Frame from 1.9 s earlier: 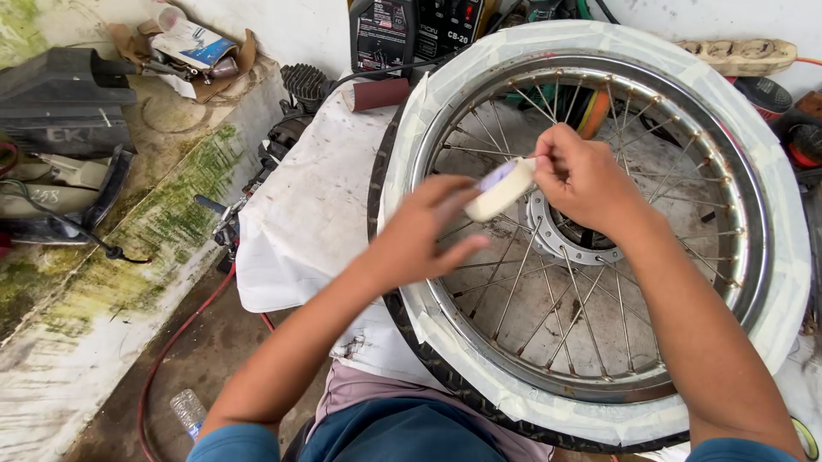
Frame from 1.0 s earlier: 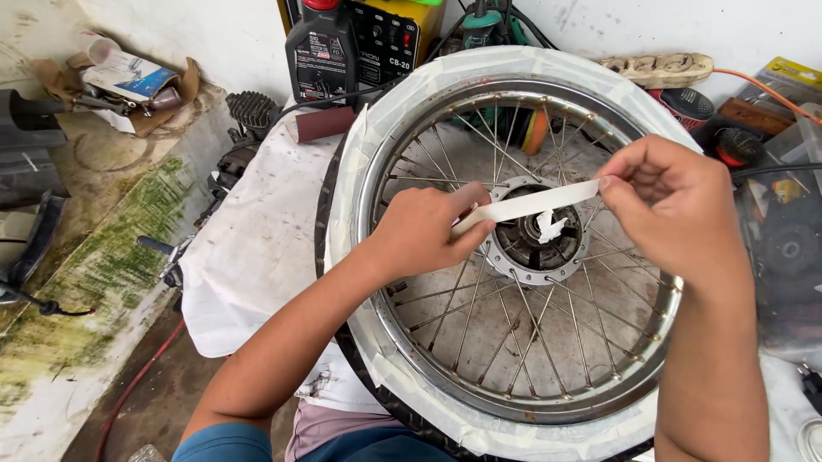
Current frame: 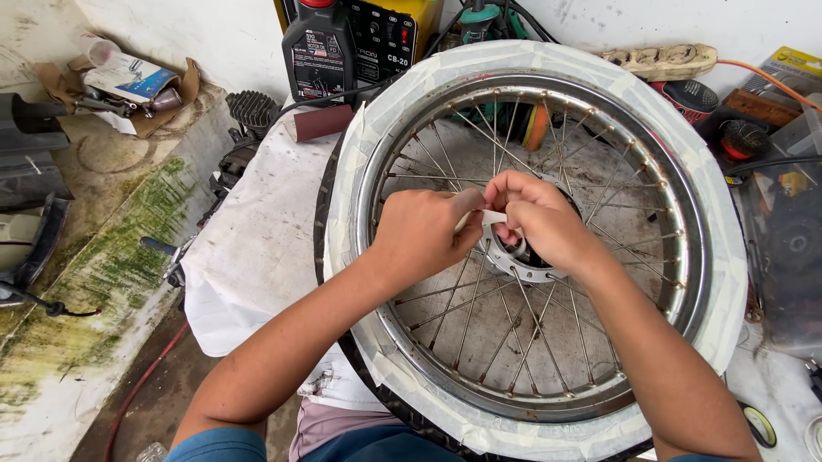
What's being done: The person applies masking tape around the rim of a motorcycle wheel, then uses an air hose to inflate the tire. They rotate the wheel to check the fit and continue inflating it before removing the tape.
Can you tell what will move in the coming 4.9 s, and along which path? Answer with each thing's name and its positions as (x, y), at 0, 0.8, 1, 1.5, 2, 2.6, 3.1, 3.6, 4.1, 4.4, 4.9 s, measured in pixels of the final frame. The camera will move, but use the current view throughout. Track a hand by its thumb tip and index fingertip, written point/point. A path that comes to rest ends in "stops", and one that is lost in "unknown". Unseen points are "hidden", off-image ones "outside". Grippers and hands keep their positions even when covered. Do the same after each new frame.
roll of masking tape: (465, 221) (430, 191) (422, 184) (417, 212) stops
strip of masking tape: (492, 218) (489, 219) (488, 219) (457, 225) (289, 187) (294, 187) (292, 192) (273, 204) (287, 172) stops
left hand: (470, 217)/(473, 210) (469, 199)/(465, 194) (453, 206)/(468, 174) (444, 205)/(464, 220) (313, 186)/(313, 194) (329, 204)/(323, 201) (323, 213)/(301, 183) (355, 267)/(327, 206) (373, 182)/(354, 134) (404, 137)/(364, 85) (349, 183)/(324, 140)
right hand: (509, 223)/(488, 200) (487, 209)/(485, 205) (488, 214)/(485, 211) (449, 200)/(468, 149) (340, 134)/(339, 131) (344, 147)/(350, 139) (331, 206)/(363, 141) (322, 210)/(311, 175) (363, 115)/(364, 74) (439, 122)/(443, 76) (432, 208)/(435, 188)

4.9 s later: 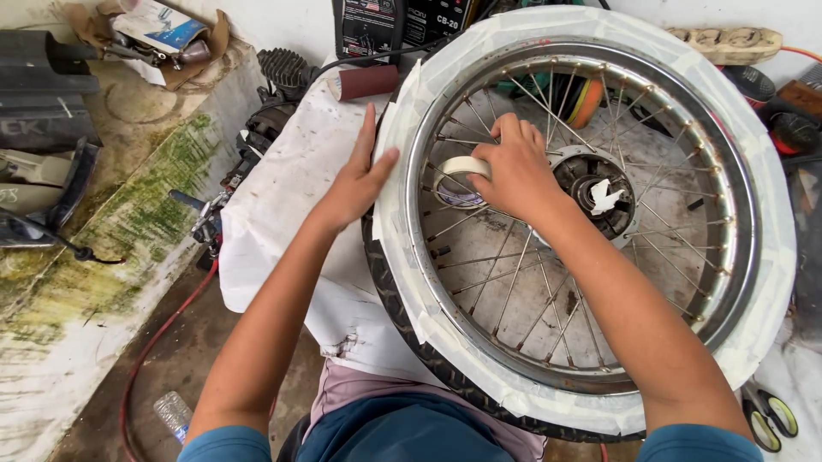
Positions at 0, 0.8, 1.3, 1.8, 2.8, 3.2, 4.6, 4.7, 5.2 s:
roll of masking tape: (462, 182) outside (800, 386) stops
left hand: (399, 147)/(376, 100) (445, 196)/(447, 142) (462, 379)/(486, 349) (487, 426)/(497, 379) (495, 454)/(522, 418) outside/(539, 415) (400, 314)/(415, 248) (397, 284)/(406, 219) (393, 226)/(399, 168)
right hand: (473, 182)/(478, 161) outside outside (551, 442)/(587, 397) (470, 457)/(521, 406) (546, 461)/(602, 409) (412, 367)/(430, 297) (404, 357)/(422, 288) (394, 332)/(409, 263)

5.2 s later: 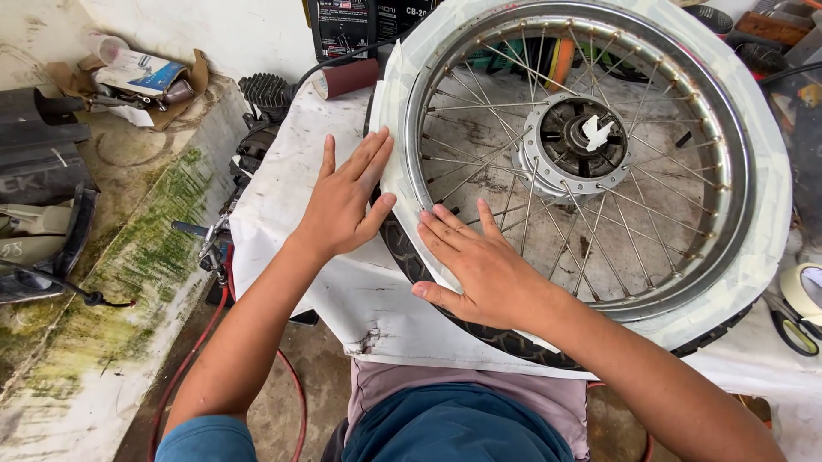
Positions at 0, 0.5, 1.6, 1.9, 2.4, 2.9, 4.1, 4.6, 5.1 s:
left hand: (396, 193)/(392, 140) (418, 100)/(402, 67) (541, 25)/outside (575, 27)/outside (682, 89)/(689, 36) (701, 111)/(715, 57) (452, 87)/(461, 28) (434, 102)/(435, 52) (437, 98)/(435, 52)
right hand: (415, 294)/(417, 229) (428, 284)/(420, 225) (608, 38)/(620, 8) (568, 27)/outside (658, 86)/(688, 48) (688, 161)/(731, 120) (756, 208)/(752, 206) (706, 117)/(713, 79) (687, 86)/(699, 47)

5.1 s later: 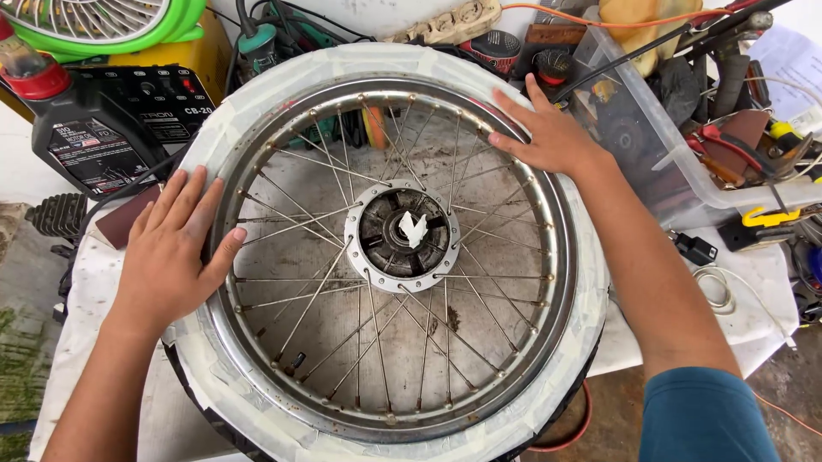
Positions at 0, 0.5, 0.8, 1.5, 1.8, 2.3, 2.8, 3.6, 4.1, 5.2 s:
spoked motorcycle wheel with tire: (401, 236) (403, 236) (404, 233) (426, 161) (435, 116) (403, 76) (453, 107) (481, 130) (500, 120) (494, 114)
left hand: (240, 235)/(219, 182) (178, 254)/(193, 247) (167, 263)/(192, 257) (9, 194)/outside (24, 114)/outside outside/(10, 24) outside (4, 156)/outside outside outside
right hand: (491, 138)/(492, 91) (570, 187)/(557, 202) (595, 185)/(574, 188) (676, 142)/(663, 126) (677, 87)/(663, 58) (640, 51)/(629, 32) (679, 89)/(638, 58) (676, 97)/(630, 60) (678, 109)/(638, 73) (698, 145)/(664, 104)

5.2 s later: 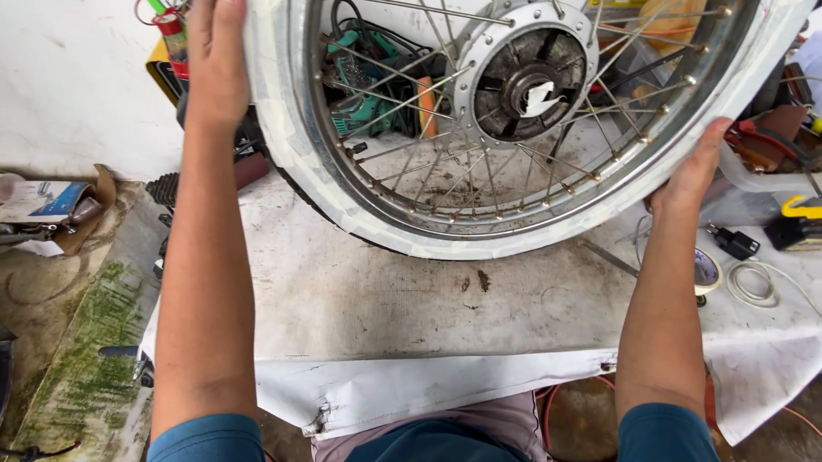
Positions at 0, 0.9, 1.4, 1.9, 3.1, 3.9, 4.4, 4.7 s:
spoked motorcycle wheel with tire: (527, 77) (527, 109) (541, 112) (553, 115) (532, 124) (468, 124) (466, 129) (451, 97)
right hand: (726, 127)/(699, 97) outside unknown

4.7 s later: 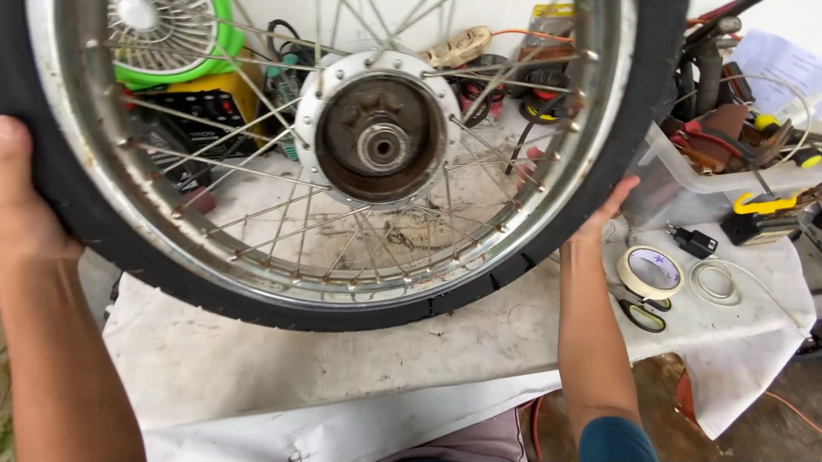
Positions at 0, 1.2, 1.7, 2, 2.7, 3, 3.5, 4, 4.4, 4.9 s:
spoked motorcycle wheel with tire: (378, 131) (386, 183) (359, 186) (357, 188) (357, 189) (347, 190) stops
metal air spray gun with red hose: hidden hidden hidden hidden hidden hidden (107, 417) (113, 416) (112, 411) outside
left hand: (7, 126)/(63, 102) (179, 205)/(189, 210) (140, 237)/(141, 254) (129, 235)/(158, 231) (107, 253)/(128, 231) (77, 337)/(68, 318) (119, 428)/(89, 437) (124, 425)/(103, 429) (111, 419)/(104, 424) outside
right hand: (635, 183)/(551, 141) (576, 188)/(527, 190) (562, 186)/(515, 179) (562, 178)/(503, 182) (562, 177)/(556, 166) (431, 241)/(428, 217) (309, 371)/(288, 341) (441, 313)/(433, 279) (461, 298)/(453, 280) (445, 285)/(433, 275)

